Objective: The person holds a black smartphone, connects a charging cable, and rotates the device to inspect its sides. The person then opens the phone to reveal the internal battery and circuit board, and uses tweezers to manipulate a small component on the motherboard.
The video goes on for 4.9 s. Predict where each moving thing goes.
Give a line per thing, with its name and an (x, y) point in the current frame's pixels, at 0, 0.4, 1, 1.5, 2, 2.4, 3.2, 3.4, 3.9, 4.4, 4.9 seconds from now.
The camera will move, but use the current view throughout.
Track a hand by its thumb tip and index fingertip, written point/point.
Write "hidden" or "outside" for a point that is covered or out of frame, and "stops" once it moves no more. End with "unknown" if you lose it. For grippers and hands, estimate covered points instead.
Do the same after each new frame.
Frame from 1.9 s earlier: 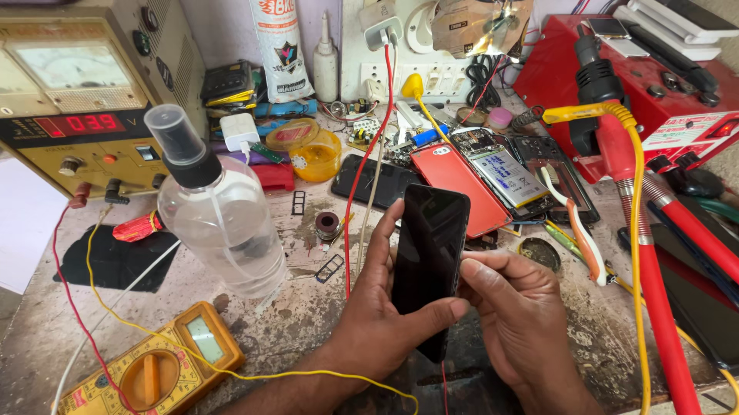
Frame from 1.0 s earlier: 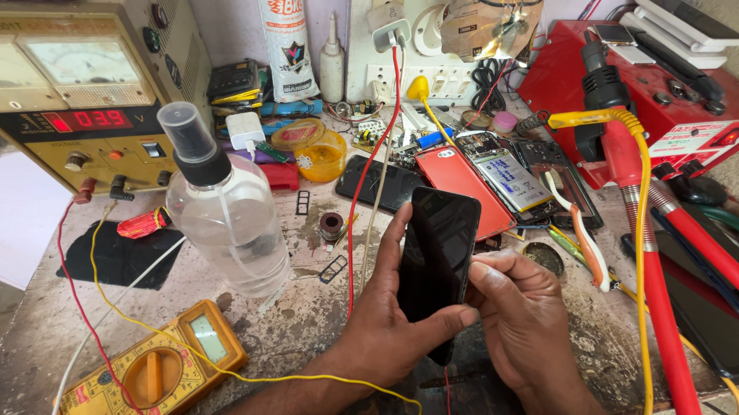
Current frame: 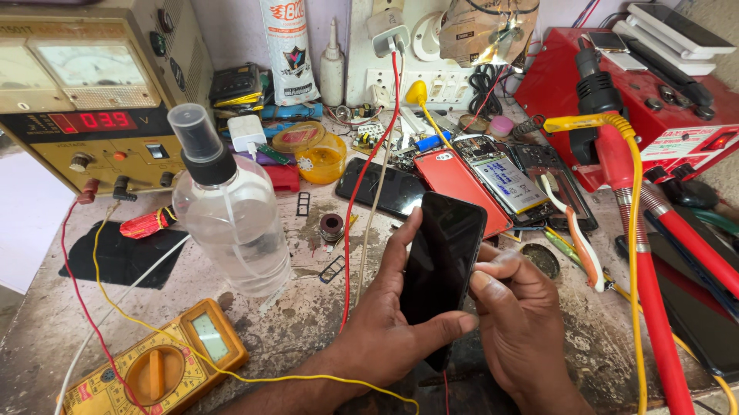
black smartphone: (442, 269) (441, 270) (444, 270) (443, 270) (443, 271) (443, 272) (445, 272) (444, 272) (433, 251) (381, 216) (378, 218)
red charging cable: (348, 224) (348, 224) (348, 224) (348, 224) (348, 224) (348, 224) (348, 224) (348, 224) (348, 224) outside (506, 258)
left hand: (469, 325)/(419, 211) (469, 325)/(420, 211) (471, 328)/(420, 212) (471, 327)/(420, 214) (470, 328)/(420, 213) (472, 329)/(418, 213) (472, 329)/(419, 215) (471, 330)/(420, 216) (452, 296)/(402, 189) (408, 257)/(350, 157) (389, 244)/(357, 165)
right hand: (481, 280)/(480, 272) (480, 278)/(480, 271) (481, 281)/(483, 273) (482, 280)/(485, 272) (480, 281)/(485, 273) (481, 281)/(487, 272) (483, 281)/(488, 273) (483, 284)/(488, 276) (488, 274)/(472, 266) outside (526, 242)/(512, 238)

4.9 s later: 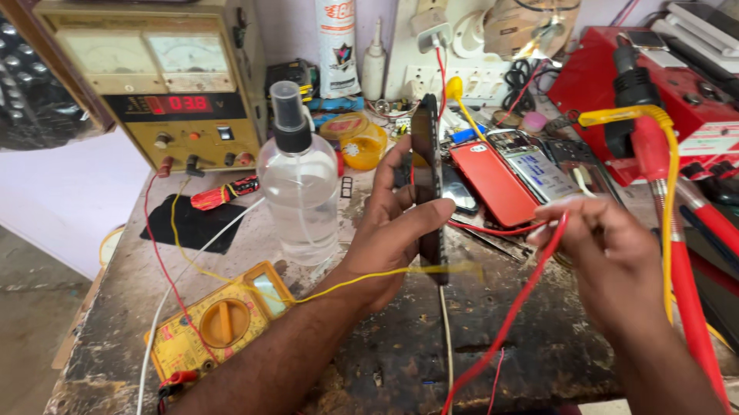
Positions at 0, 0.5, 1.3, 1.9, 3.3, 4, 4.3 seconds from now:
black smartphone: (428, 188) (510, 258) (429, 166) (420, 187) (476, 180) (469, 185) (471, 186)
red charging cable: (543, 236) (466, 218) (499, 205) (484, 277) (483, 267) (470, 272) (519, 189)
left hand: (441, 208)/(409, 142) (520, 312)/(490, 197) (466, 199)/(390, 126) (434, 173)/(402, 156) (513, 194)/(450, 158) (497, 187)/(436, 162) (502, 190)/(437, 161)
right hand: (565, 216)/(552, 213) (536, 134)/(527, 140) (447, 333)/(441, 337) (630, 402)/(600, 355) (533, 227)/(515, 222) (510, 251)/(501, 235) (506, 256)/(512, 240)

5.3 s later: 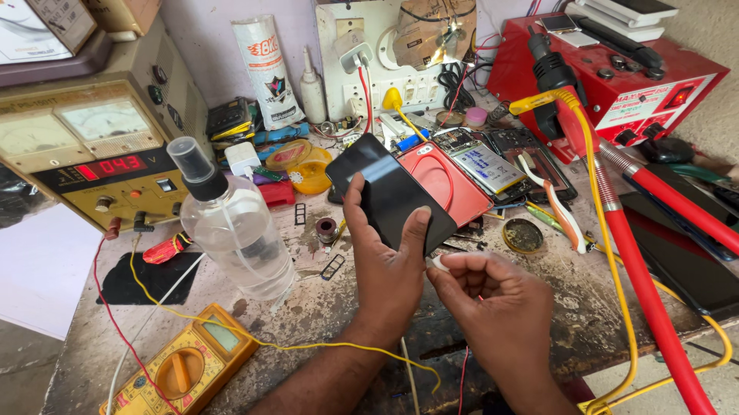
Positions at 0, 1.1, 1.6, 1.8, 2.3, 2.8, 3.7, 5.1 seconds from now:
black smartphone: (390, 196) (393, 203) (399, 207) (396, 205) (396, 205) (396, 191) (435, 187) (412, 203)
red charging cable: (450, 190) (451, 193) (454, 194) (452, 192) (450, 192) (453, 193) (460, 336) (542, 198)
left hand: (424, 206)/(359, 168) (430, 219)/(382, 184) (412, 212)/(384, 193) (405, 205)/(382, 188) (412, 209)/(382, 189) (431, 221)/(388, 190) (458, 243)/(384, 168) (472, 251)/(393, 194)
right hand: (439, 270)/(442, 260) (439, 277)/(443, 267) (438, 274)/(450, 254) (435, 275)/(440, 256) (432, 271)/(441, 256) (442, 273)/(443, 259) (468, 261)/(456, 247) (448, 298)/(442, 293)

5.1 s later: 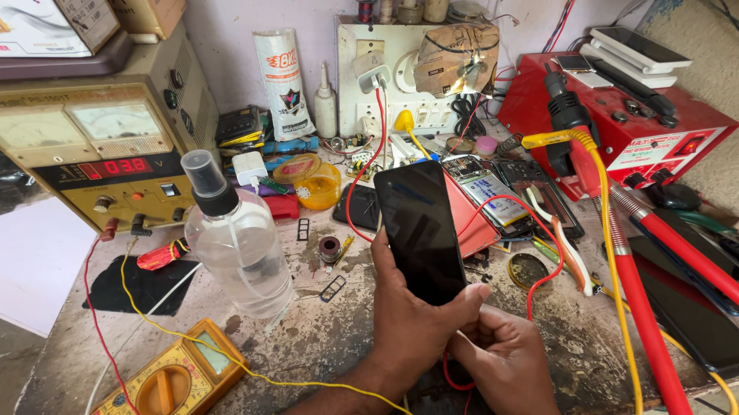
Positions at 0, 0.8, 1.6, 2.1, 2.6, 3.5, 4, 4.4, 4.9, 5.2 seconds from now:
black smartphone: (421, 234) (416, 231) (439, 248) (455, 257) (459, 257) stops
red charging cable: (552, 236) (533, 236) (524, 218) (536, 230) (536, 232) (537, 227) (551, 241) (549, 245) (403, 234) (401, 235)
left hand: (481, 289)/(403, 222) (471, 287)/(393, 219) (476, 307)/(439, 227) (489, 325)/(458, 229) (494, 328)/(457, 227) (489, 330)/(461, 229) (475, 320)/(467, 241) (484, 322)/(470, 232) (490, 327)/(465, 228) (489, 330)/(463, 227)
right hand: (450, 331)/(444, 325) (441, 332)/(435, 325) (492, 238)/(469, 234) (493, 260)/(484, 248) (501, 255)/(492, 252) (493, 260)/(487, 231) (470, 274)/(488, 224) (476, 267)/(488, 217) (496, 258)/(495, 231) (496, 259)/(498, 233)

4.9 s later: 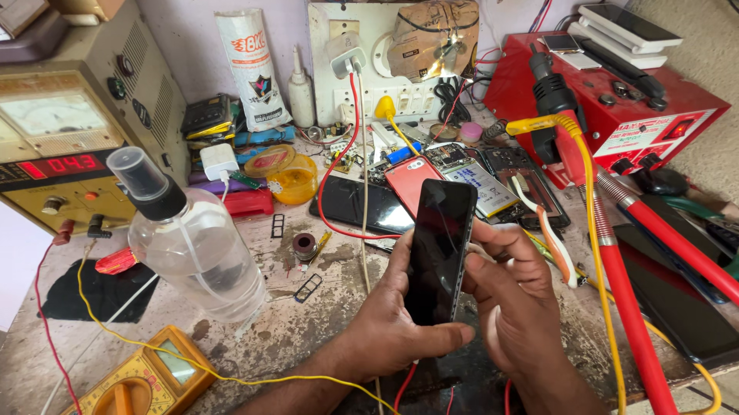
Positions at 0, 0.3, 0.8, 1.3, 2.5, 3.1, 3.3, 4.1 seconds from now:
left hand: (467, 339)/(443, 228) (467, 341)/(440, 227) (466, 342)/(443, 228) (466, 342)/(441, 229) (463, 340)/(430, 224) stops

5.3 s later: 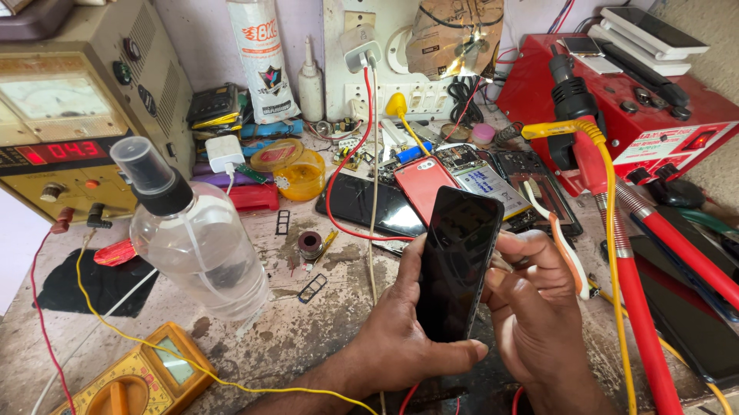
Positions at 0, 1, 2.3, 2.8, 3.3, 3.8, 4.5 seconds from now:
black smartphone: (458, 267) (460, 267) (459, 255) (455, 257) (452, 257) (406, 219) (355, 194)
red charging cable: (378, 239) (379, 237) (371, 236) (369, 237) (367, 237) (529, 249) (533, 241)
left hand: (479, 355)/(440, 233) (479, 355)/(442, 233) (481, 333)/(399, 223) (477, 334)/(398, 223) (479, 354)/(403, 217) (467, 306)/(374, 201) (427, 259)/(337, 188)
right hand: (493, 273)/(503, 243) (496, 275)/(504, 244) (510, 258)/(502, 229) (502, 254)/(493, 228) (499, 251)/(491, 221) (475, 261)/(446, 257) (406, 317)/(400, 323)

